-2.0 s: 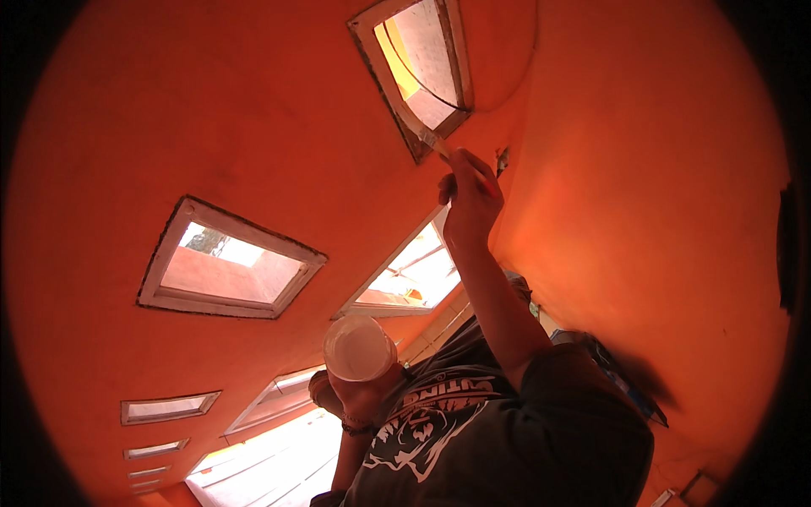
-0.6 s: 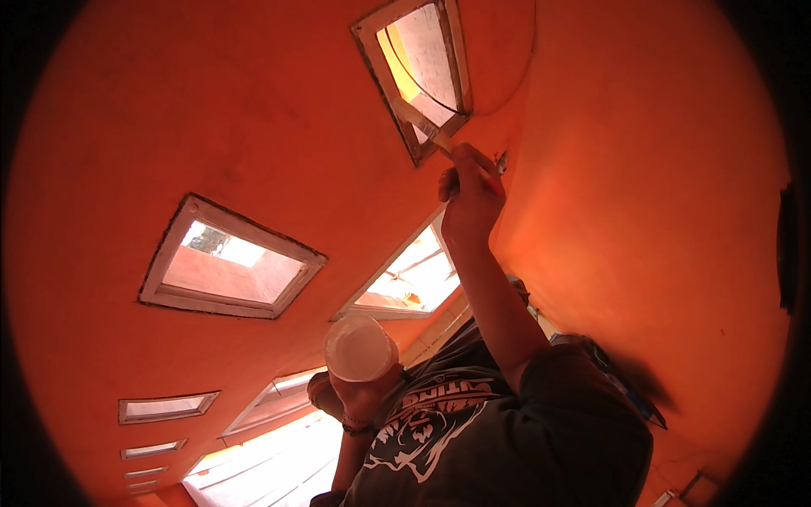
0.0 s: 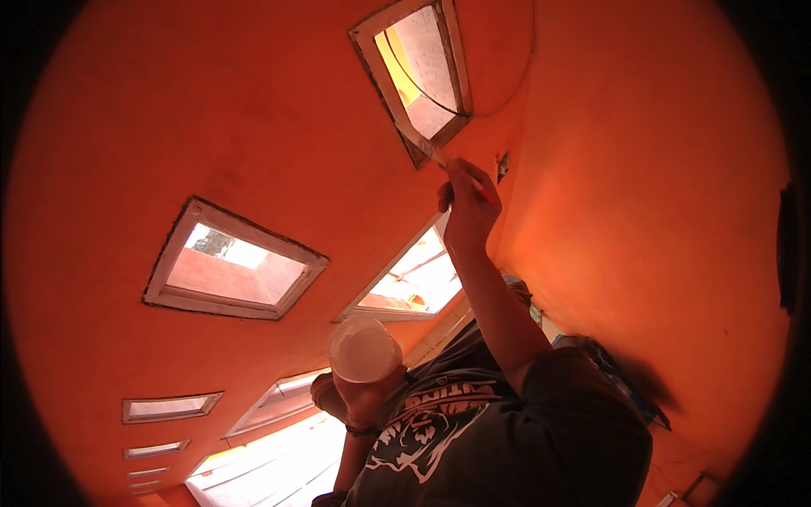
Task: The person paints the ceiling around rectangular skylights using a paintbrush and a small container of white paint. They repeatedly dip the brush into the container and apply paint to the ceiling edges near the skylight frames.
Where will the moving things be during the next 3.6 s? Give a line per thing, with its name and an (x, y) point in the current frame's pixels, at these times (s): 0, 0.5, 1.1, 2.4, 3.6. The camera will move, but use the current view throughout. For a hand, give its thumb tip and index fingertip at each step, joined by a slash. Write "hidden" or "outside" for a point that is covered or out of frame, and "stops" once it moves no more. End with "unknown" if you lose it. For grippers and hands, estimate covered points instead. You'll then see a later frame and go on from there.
wooden paintbrush with red tip: (440, 158) (449, 165) (446, 155) (451, 136) (436, 135)
right hand: (455, 166)/(455, 162) (464, 168)/(463, 167) (461, 165)/(460, 161) (445, 135)/(451, 131) (432, 134)/(433, 128)

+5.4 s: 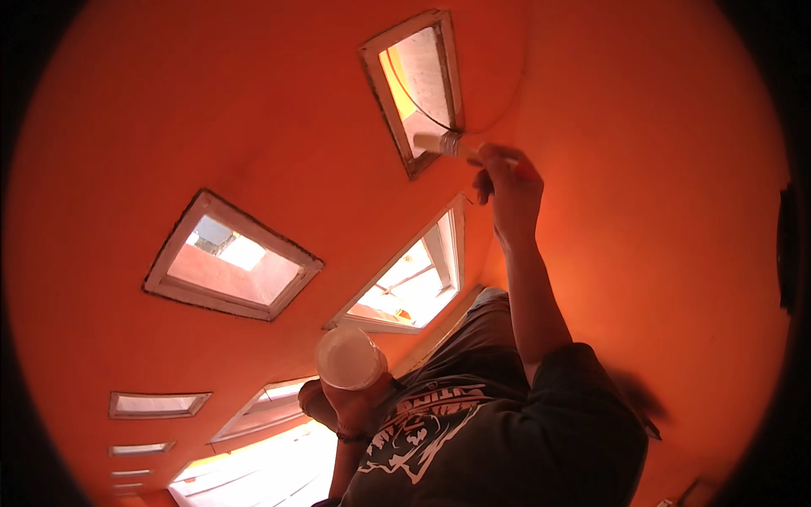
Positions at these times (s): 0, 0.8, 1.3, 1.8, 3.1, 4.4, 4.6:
wooden paintbrush with red tip: (465, 151) (442, 252) (353, 327) (333, 329) (349, 342) (346, 322) (354, 330)
small white plastic paint container: (351, 359) (364, 310) (353, 330) (342, 336) stops
left hand: (390, 376)/(353, 353) (398, 330)/(346, 293) (373, 330)/(312, 313) (362, 335)/(302, 324) (358, 342)/(303, 331) (370, 349)/(308, 333) (368, 347)/(307, 331)
right hand: (481, 153)/(480, 150) (457, 253)/(462, 232) (353, 337)/(350, 321) (329, 344)/(327, 324) (354, 353)/(342, 343) (342, 312)/(342, 305) (353, 319)/(351, 311)

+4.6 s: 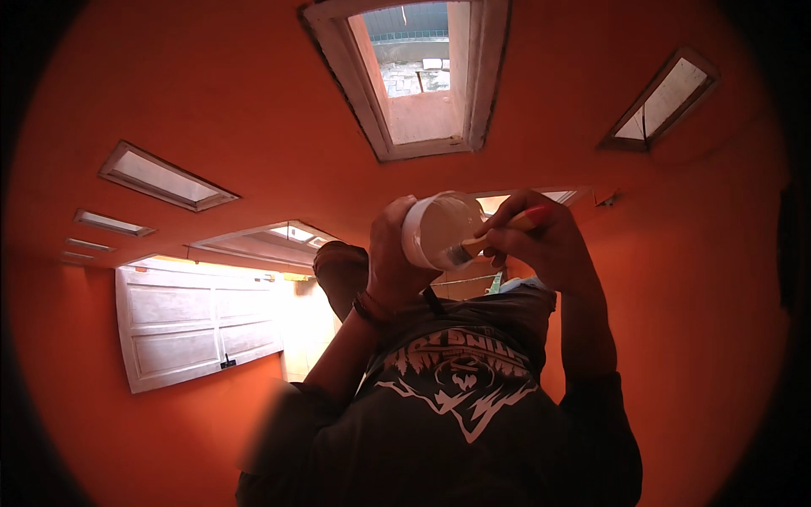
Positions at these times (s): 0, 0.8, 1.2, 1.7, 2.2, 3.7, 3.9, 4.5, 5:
wooden paintbrush with red tip: (488, 237) (434, 160) (435, 168) (436, 175) (526, 189) (681, 117) (696, 118) (666, 139) (680, 132)
small white plastic paint container: (442, 231) (393, 241) (397, 240) (391, 243) (386, 246) (435, 231) (444, 233) (435, 232) (428, 238)
left hand: (452, 257)/(412, 200) (413, 269)/(369, 223) (416, 270)/(373, 222) (412, 271)/(368, 226) (414, 274)/(370, 227) (450, 268)/(439, 226) (465, 275)/(450, 227) (452, 273)/(442, 229) (440, 269)/(434, 227)
right hand: (498, 226)/(498, 216) (441, 175)/(452, 168) (441, 181)/(452, 174) (441, 190)/(450, 181) (540, 211)/(546, 197) (688, 129)/(694, 131) (698, 129)/(702, 132) (674, 143)/(680, 143) (684, 142)/(687, 145)

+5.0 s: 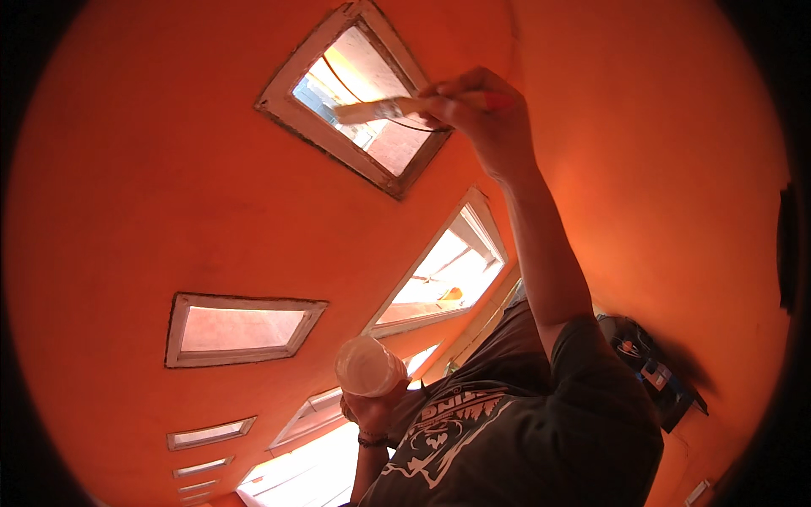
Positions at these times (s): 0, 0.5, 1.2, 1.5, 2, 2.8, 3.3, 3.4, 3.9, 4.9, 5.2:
wooden paintbrush with red tip: (418, 105) (383, 90) (409, 122) (426, 122) (430, 154) (445, 149) (441, 171) (454, 179) (398, 367) (367, 361) (373, 356)
small white plastic paint container: (369, 368) (365, 369) (369, 367) (367, 367) (368, 367) (371, 365) (372, 367) (373, 364) (396, 355) (384, 369) (386, 366)
left hand: (397, 378)/(367, 357) (397, 381)/(362, 354) (407, 381)/(368, 355) (402, 382)/(367, 354) (404, 381)/(370, 353) (409, 379)/(373, 351) (403, 378)/(368, 353) (408, 376)/(370, 351) (417, 361)/(358, 343) (398, 371)/(348, 360) (402, 368)/(349, 357)
right hand: (433, 105)/(441, 101) (411, 81)/(409, 86) (432, 111)/(437, 121) (443, 116)/(451, 118) (442, 142)/(446, 139) (458, 140)/(462, 138) (459, 162)/(464, 157) (471, 175)/(476, 170) (408, 372)/(398, 364) (362, 372)/(369, 355) (367, 367)/(372, 351)

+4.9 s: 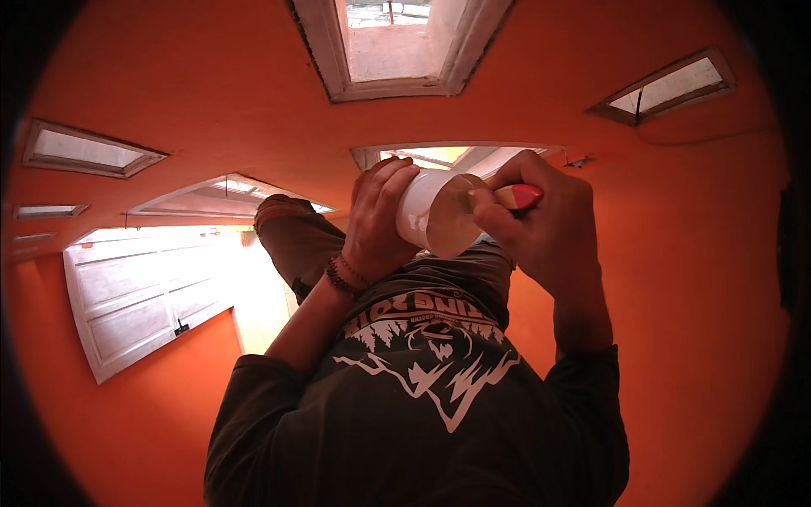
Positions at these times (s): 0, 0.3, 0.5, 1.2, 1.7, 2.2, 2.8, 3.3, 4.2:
wooden paintbrush with red tip: (497, 198) (512, 199) (506, 205) (515, 226) (509, 204) (524, 214) (615, 179) (602, 149) (608, 157)
small white plastic paint container: (441, 213) (445, 212) (447, 210) (444, 212) (441, 213) (441, 205) (440, 196) (405, 199) (409, 201)
left hand: (439, 225)/(417, 169) (445, 225)/(423, 167) (445, 224)/(423, 166) (442, 229)/(418, 171) (440, 226)/(417, 171) (438, 222)/(417, 166) (449, 233)/(438, 165) (419, 243)/(400, 179) (425, 247)/(403, 181)
right hand: (480, 204)/(498, 192) (494, 203)/(510, 192) (500, 217)/(509, 200) (512, 240)/(515, 220) (493, 205)/(512, 200) (519, 211)/(532, 206) (621, 200)/(623, 193) (599, 165)/(605, 166) (600, 170)/(611, 170)

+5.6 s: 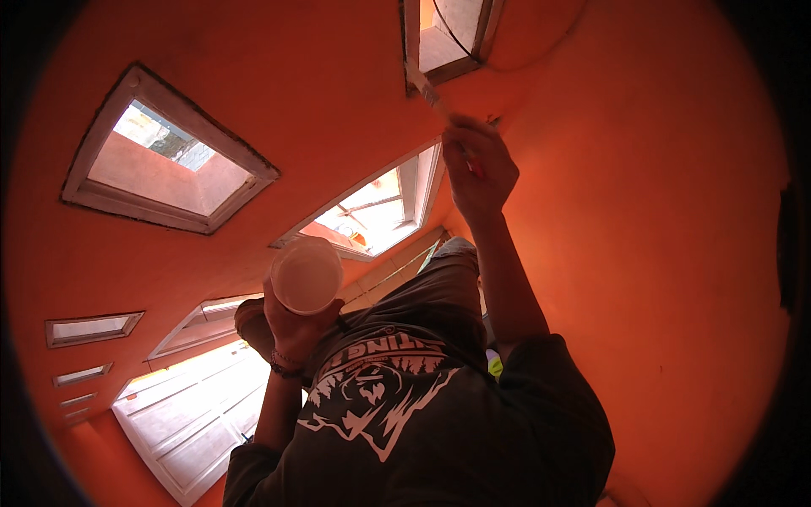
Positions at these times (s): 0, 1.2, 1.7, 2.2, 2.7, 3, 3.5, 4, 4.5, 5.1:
wooden paintbrush with red tip: (444, 112) (467, 113) (467, 107) (481, 99) (459, 119) (460, 120) (457, 121) (468, 122) (478, 122) (474, 121)
right hand: (448, 141)/(452, 133) (471, 132)/(478, 124) (476, 113)/(479, 109) (491, 106)/(493, 103) (466, 136)/(471, 128) (465, 138)/(471, 129) (463, 143)/(470, 132) (470, 140)/(476, 133) (484, 135)/(491, 130) (485, 133)/(491, 124)

